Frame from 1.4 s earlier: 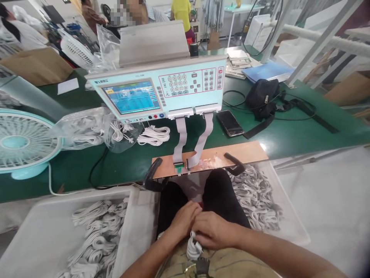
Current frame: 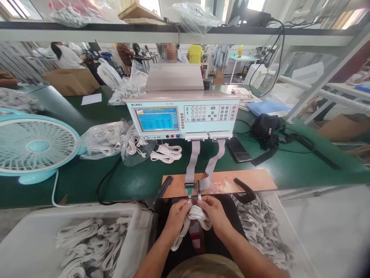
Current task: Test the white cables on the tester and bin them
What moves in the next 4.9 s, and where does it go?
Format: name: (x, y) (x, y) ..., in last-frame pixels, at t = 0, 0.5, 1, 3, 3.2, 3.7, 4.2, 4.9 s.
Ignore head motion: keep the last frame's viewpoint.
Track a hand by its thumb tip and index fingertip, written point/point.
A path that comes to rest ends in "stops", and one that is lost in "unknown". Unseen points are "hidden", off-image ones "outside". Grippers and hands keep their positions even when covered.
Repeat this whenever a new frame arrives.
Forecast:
coiled white cable: (181, 234) (190, 233) (189, 235) (220, 229) (215, 226) (213, 241) (200, 216) (201, 218)
left hand: (192, 202)/(192, 210) (192, 202)/(193, 207) (193, 201)/(194, 207) (214, 211)/(216, 213) (211, 224)/(210, 219) (204, 230)/(212, 230) (194, 203)/(195, 206) (192, 201)/(192, 211)
right hand: (198, 201)/(199, 205) (198, 201)/(199, 205) (199, 198)/(197, 204) (216, 238)/(211, 229) (215, 236)/(212, 230) (207, 222)/(208, 227) (199, 201)/(199, 209) (198, 198)/(196, 202)

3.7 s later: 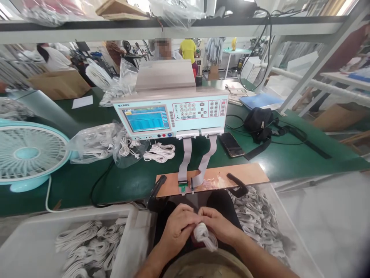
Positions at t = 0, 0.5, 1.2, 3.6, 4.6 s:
coiled white cable: (204, 236) (194, 212) (194, 214) (191, 215) (193, 220)
coiled white cable: hidden hidden hidden (165, 233) (185, 225)
coiled white cable: hidden hidden hidden (157, 240) (177, 237)
left hand: (196, 225)/(203, 225) (187, 200)/(189, 203) (185, 198)/(186, 208) (163, 215)/(167, 211) (185, 198)/(187, 206)
right hand: (199, 217)/(201, 223) (191, 197)/(192, 206) (190, 195)/(189, 199) (192, 200)/(189, 200) (193, 200)/(196, 206)

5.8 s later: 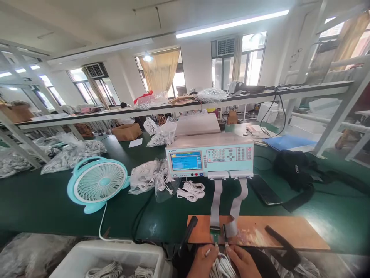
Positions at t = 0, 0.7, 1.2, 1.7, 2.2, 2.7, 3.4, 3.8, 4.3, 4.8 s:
coiled white cable: (223, 266) outside hidden hidden hidden hidden hidden hidden hidden hidden
coiled white cable: hidden hidden outside outside (229, 273) (232, 276) (228, 274) (228, 273) (223, 265) (225, 268)
right hand: (227, 248)/(225, 257) (240, 272)/outside outside (242, 276)/outside (232, 253)/(229, 260) (228, 251)/(227, 259) (228, 248)/(227, 257) stops

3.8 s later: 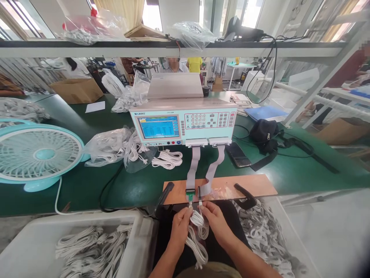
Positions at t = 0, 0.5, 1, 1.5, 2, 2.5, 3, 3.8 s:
coiled white cable: (197, 249) (189, 231) (191, 232) (194, 246) (192, 244) (193, 246) (194, 246) hidden
left hand: (192, 207)/(192, 219) (195, 204)/(194, 213) (193, 203)/(194, 212) (194, 203)/(193, 214) (193, 203)/(193, 214) (193, 204)/(194, 214) (194, 204)/(196, 213) (190, 200)/(194, 207)
right hand: (200, 204)/(199, 210) (199, 206)/(196, 210) (199, 205)/(197, 211) (201, 210)/(201, 219) (200, 206)/(199, 213) (200, 206)/(198, 213) (199, 203)/(198, 210) (199, 204)/(197, 209)

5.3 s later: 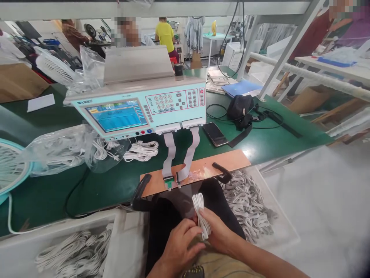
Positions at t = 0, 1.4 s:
coiled white cable: (201, 215) (181, 207)
left hand: (202, 244)/(203, 234) (177, 199)/(179, 201)
right hand: (201, 210)/(197, 216) (177, 193)/(181, 199)

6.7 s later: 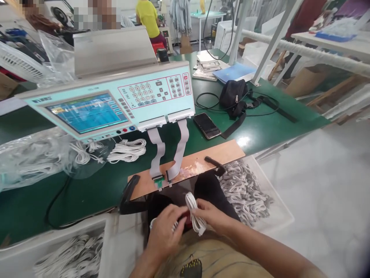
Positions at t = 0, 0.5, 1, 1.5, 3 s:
coiled white cable: hidden (190, 213) (173, 226) (175, 207) (172, 205)
coiled white cable: (155, 225) (160, 220) (164, 221) (167, 223) (164, 217)
left hand: (184, 218)/(190, 208) (186, 225)/(189, 225) (171, 203)/(170, 206) (169, 196)/(170, 199) (161, 193)/(167, 199)

